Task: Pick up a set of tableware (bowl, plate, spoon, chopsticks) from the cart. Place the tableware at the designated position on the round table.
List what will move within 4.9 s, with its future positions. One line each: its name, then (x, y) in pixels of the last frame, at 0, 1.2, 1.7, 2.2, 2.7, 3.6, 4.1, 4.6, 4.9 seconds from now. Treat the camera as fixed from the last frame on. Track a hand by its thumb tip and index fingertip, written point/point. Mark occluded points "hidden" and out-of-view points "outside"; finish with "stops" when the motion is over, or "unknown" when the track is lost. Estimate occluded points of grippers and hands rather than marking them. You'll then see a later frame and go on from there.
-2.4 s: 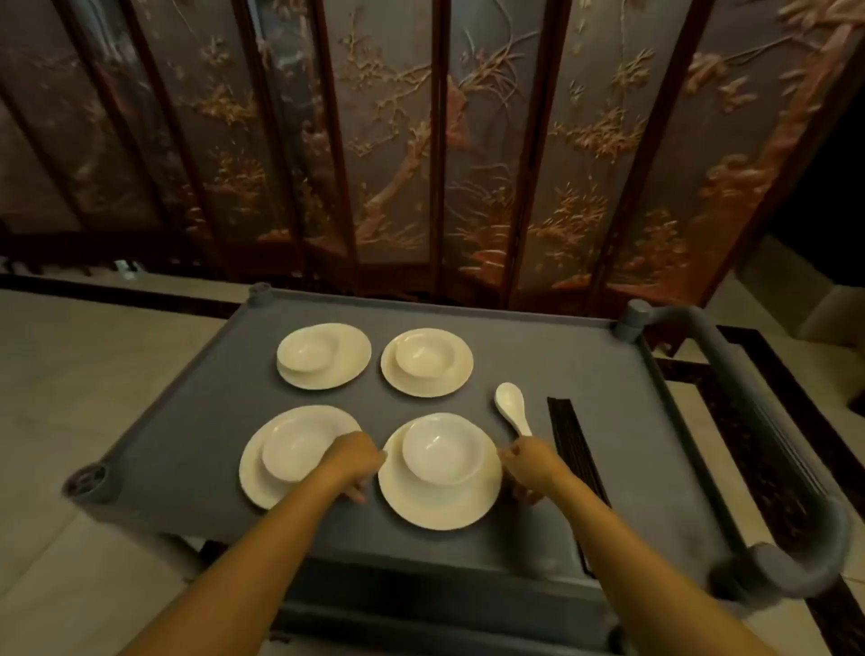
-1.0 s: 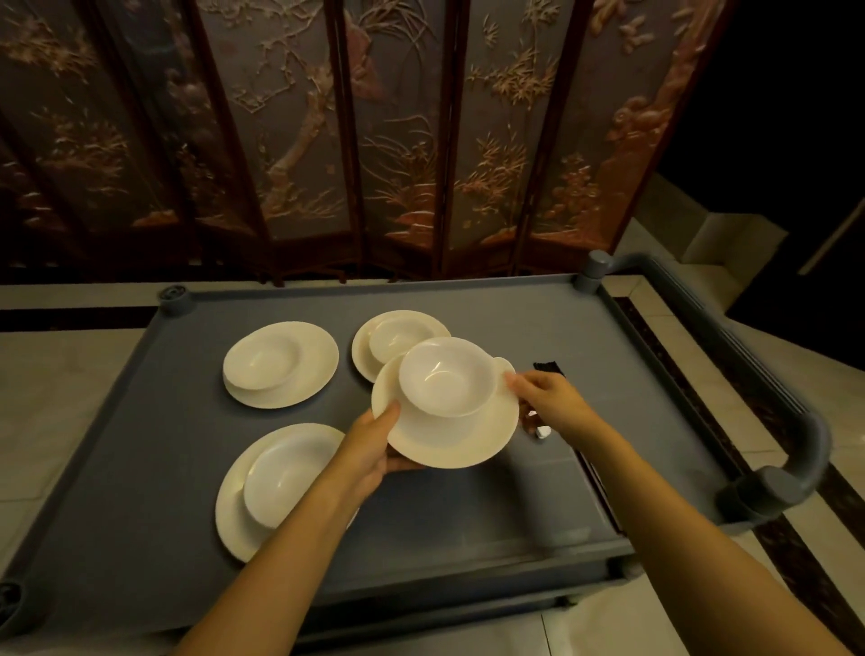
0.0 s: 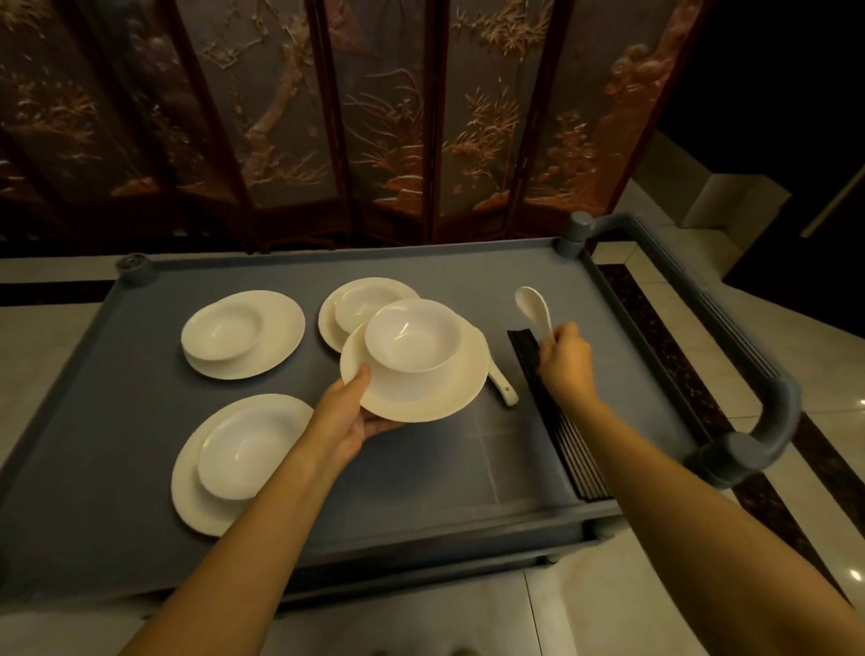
white plate: (415, 368) (465, 357) (498, 344) (616, 350) (856, 600) hidden hidden hidden hidden
white bowl: (412, 337) (462, 324) (497, 310) (630, 313) outside hidden hidden hidden hidden
white ceramic spoon: (537, 312) (563, 396) (598, 366) (775, 354) outside hidden hidden hidden hidden
pair of black chopsticks: hidden (570, 395) (594, 368) (746, 337) outside hidden hidden hidden hidden
left hand: (374, 361)/(381, 353) (428, 352)/(428, 341) (457, 338)/(459, 327) (576, 333)/(574, 326) (792, 527)/(790, 519) unknown
right hand: (547, 342)/(548, 346) (574, 419)/(584, 417) (609, 393)/(611, 396) (740, 371)/(716, 387) outside unknown

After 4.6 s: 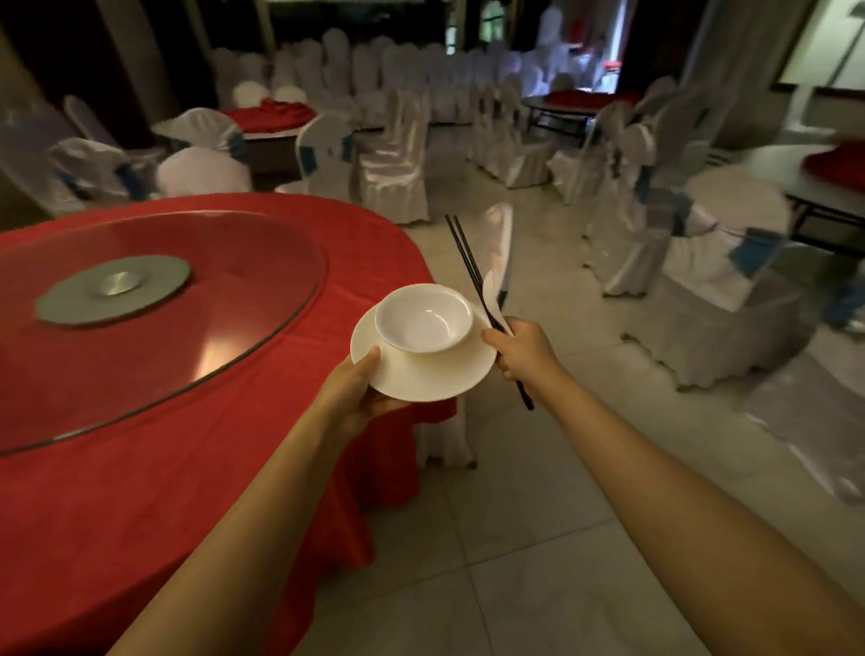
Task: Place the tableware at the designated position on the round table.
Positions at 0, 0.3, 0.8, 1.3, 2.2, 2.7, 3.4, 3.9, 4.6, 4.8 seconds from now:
white plate: (423, 349) (506, 309) (592, 245) (599, 204) (555, 155) (504, 144) (427, 131) (372, 124) (297, 129) (279, 129)
white bowl: (424, 319) (508, 285) (594, 227) (600, 192) (554, 147) (500, 137) (422, 125) (365, 118) (290, 123) (272, 123)
white ceramic spoon: (495, 303) (574, 275) (648, 217) (643, 181) (580, 135) (520, 127) (437, 116) (374, 110) (294, 116) (275, 116)
pair of black chopsticks: (489, 311) (568, 283) (644, 223) (639, 186) (578, 139) (519, 131) (437, 119) (374, 113) (295, 118) (277, 119)
left hand: (381, 347)/(386, 340) (475, 301)/(477, 298) (572, 236)/(570, 239) (583, 198)/(578, 205) (545, 152)/(542, 157) (495, 142)/(492, 146) (420, 130)/(417, 137) (365, 124)/(364, 128) (293, 131)/(288, 138) (274, 131)/(270, 137)
right hand: (488, 334)/(478, 331) (564, 305)/(556, 306) (640, 240)/(638, 240) (635, 200)/(634, 199) (578, 150)/(580, 148) (520, 140)/(522, 138) (439, 127)/(440, 125) (378, 120)/(378, 119) (300, 125)/(301, 125) (280, 125)/(283, 124)

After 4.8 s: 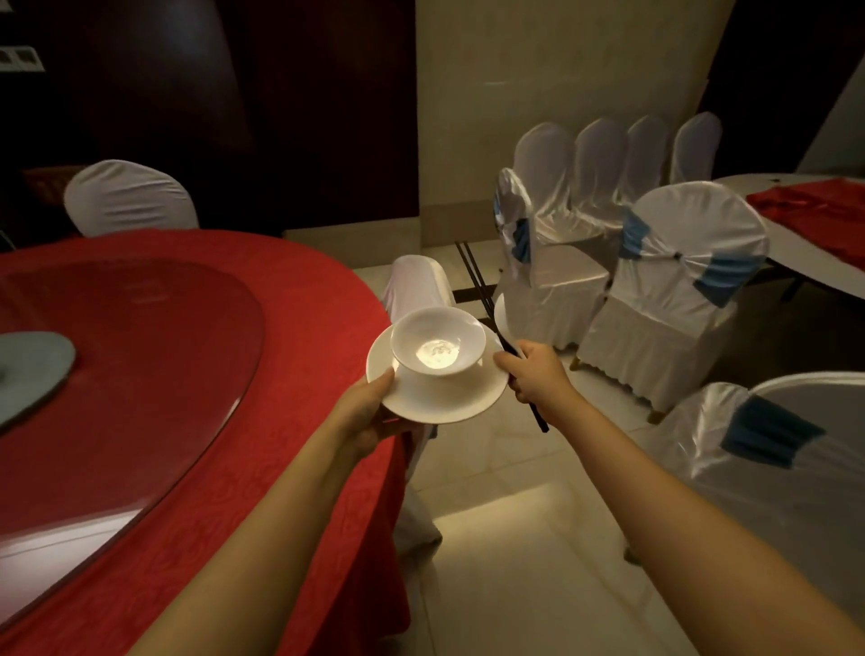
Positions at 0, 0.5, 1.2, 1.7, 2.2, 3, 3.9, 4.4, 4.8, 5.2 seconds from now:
white plate: (437, 372) (407, 282) (330, 314) (322, 357) (321, 362) (321, 352) stops
white bowl: (438, 342) (401, 263) (318, 305) (309, 353) (308, 361) (311, 355) stops
white ceramic spoon: (506, 325) (445, 239) (338, 275) (316, 321) (311, 330) (304, 326) (295, 282) (296, 310) (295, 322) (298, 327)
pair of black chopsticks: (501, 335) (443, 246) (335, 278) (311, 325) (302, 335) (305, 330) (289, 289) (320, 323) (317, 333) (318, 337)
left hand: (399, 369)/(403, 369) (382, 283)/(382, 285) (315, 328)/(316, 322) (316, 371)/(302, 378) (320, 372)/(299, 383) (311, 358)/(307, 365) (329, 301)/(333, 298) (352, 319)/(354, 314) (350, 328)/(352, 326) (356, 329)/(357, 334)
right hand: (499, 358)/(495, 363) (443, 261)/(440, 263) (349, 285)/(345, 291) (330, 326)/(327, 333) (323, 332)/(316, 334) (315, 332)/(325, 331) (293, 290)/(296, 303) (307, 325)/(314, 316) (306, 334)/(310, 331) (309, 335)/(307, 339)

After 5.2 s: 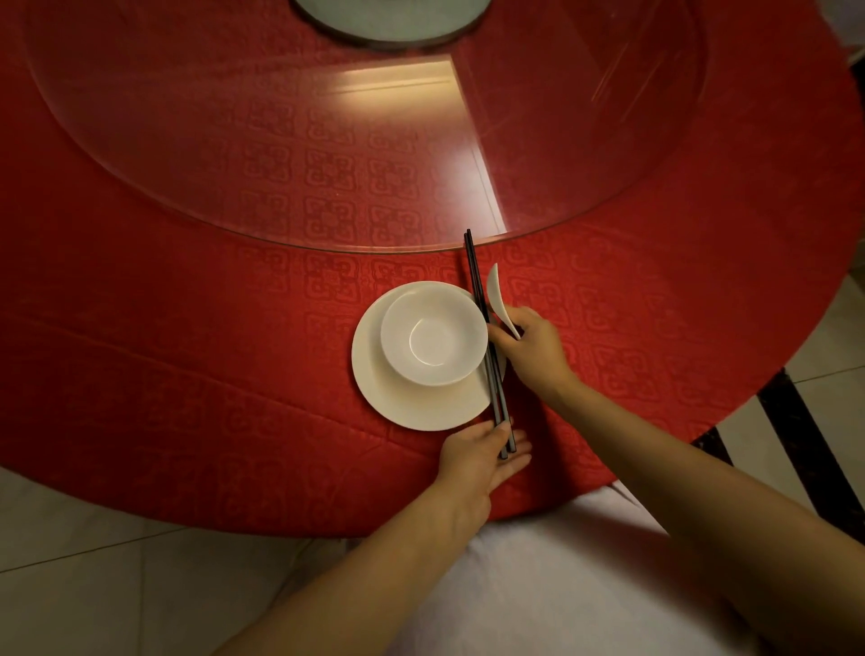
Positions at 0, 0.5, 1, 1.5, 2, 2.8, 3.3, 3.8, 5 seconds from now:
white ceramic spoon: (500, 300) (502, 318) (507, 314) (508, 313) (488, 285) (492, 286) (435, 356) (431, 355) (284, 416)
pair of black chopsticks: (488, 344) (490, 360) (490, 371) (490, 371) (482, 363) stops
left hand: (511, 425)/(516, 424) (514, 436)/(522, 434) (517, 451)/(525, 446) (516, 454)/(522, 456) (396, 334)/(379, 317) (370, 337)/(361, 320) (377, 351)/(377, 332) (377, 349)/(376, 329) outside
right hand: (484, 326)/(482, 325) (483, 344)/(480, 318) (486, 336)/(486, 322) (488, 327)/(486, 329) (481, 301)/(483, 309) (499, 303)/(506, 311) (469, 348)/(453, 342) (468, 341)/(443, 318) outside

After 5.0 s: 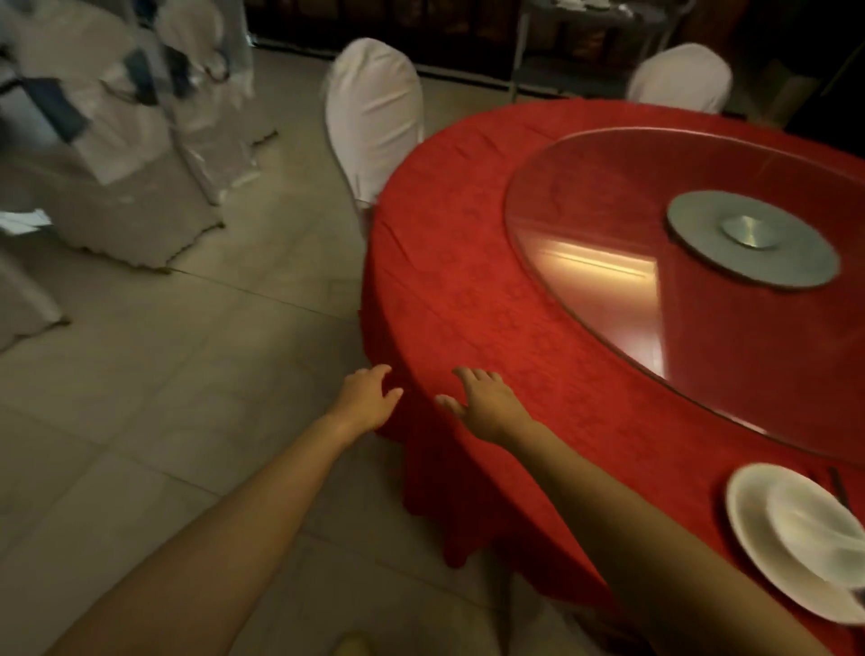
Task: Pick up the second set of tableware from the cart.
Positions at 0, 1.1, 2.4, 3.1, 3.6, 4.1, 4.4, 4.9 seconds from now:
left hand: (399, 390)/(384, 368) (170, 180)/(170, 185) (311, 25)/(316, 31) (405, 3)/(411, 10) outside/(474, 1) outside outside outside
right hand: (437, 398)/(457, 368) (218, 179)/(238, 179) (333, 31)/(347, 41) (422, 4)/(434, 13) outside/(495, 1) outside outside outside/(581, 1)

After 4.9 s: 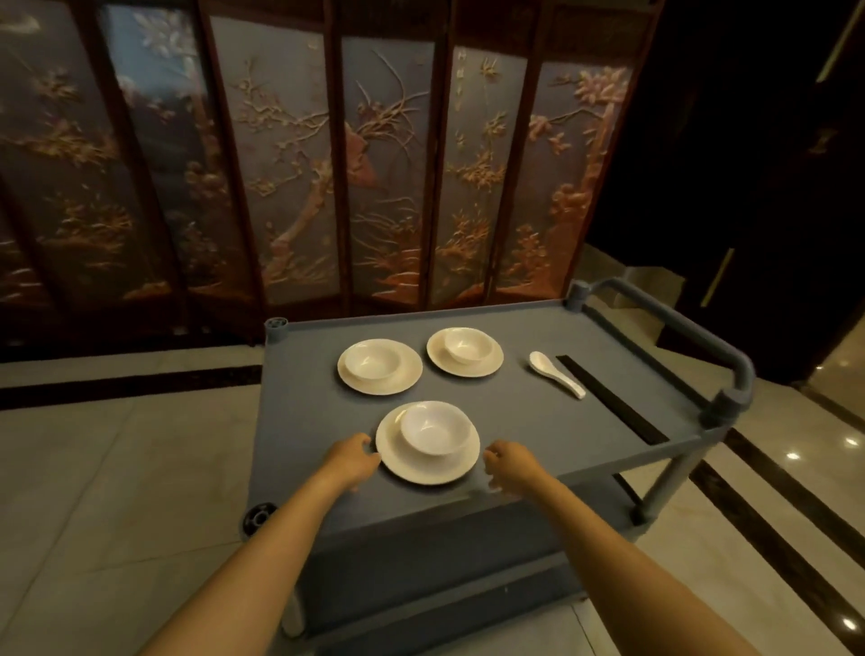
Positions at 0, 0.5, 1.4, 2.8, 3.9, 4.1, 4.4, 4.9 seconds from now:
white plate: (427, 444) (427, 447) (483, 405) (519, 367) (539, 365) (540, 365) (541, 365) (578, 361)
white bowl: (435, 429) (435, 433) (490, 389) (522, 350) (543, 349) (543, 348) (544, 349) (584, 346)
white ceramic spoon: (556, 373) (556, 373) (556, 373) (596, 348) (606, 391) (605, 389) (610, 387) (666, 329)
pair of black chopsticks: hidden hidden hidden hidden (616, 398) (616, 396) (620, 393) (656, 349)
left hand: (379, 452)/(369, 442) (386, 437)/(384, 437) (449, 391)/(445, 393) (493, 359)/(494, 358) (515, 357)/(515, 354) (515, 356)/(515, 353) (516, 357)/(516, 353) (549, 350)/(556, 348)
right hand: (486, 454)/(486, 469) (469, 430)/(474, 438) (519, 385)/(521, 388) (601, 364)/(605, 366) (613, 401)/(619, 398) (613, 398)/(620, 396) (625, 396)/(625, 396) (646, 344)/(638, 348)

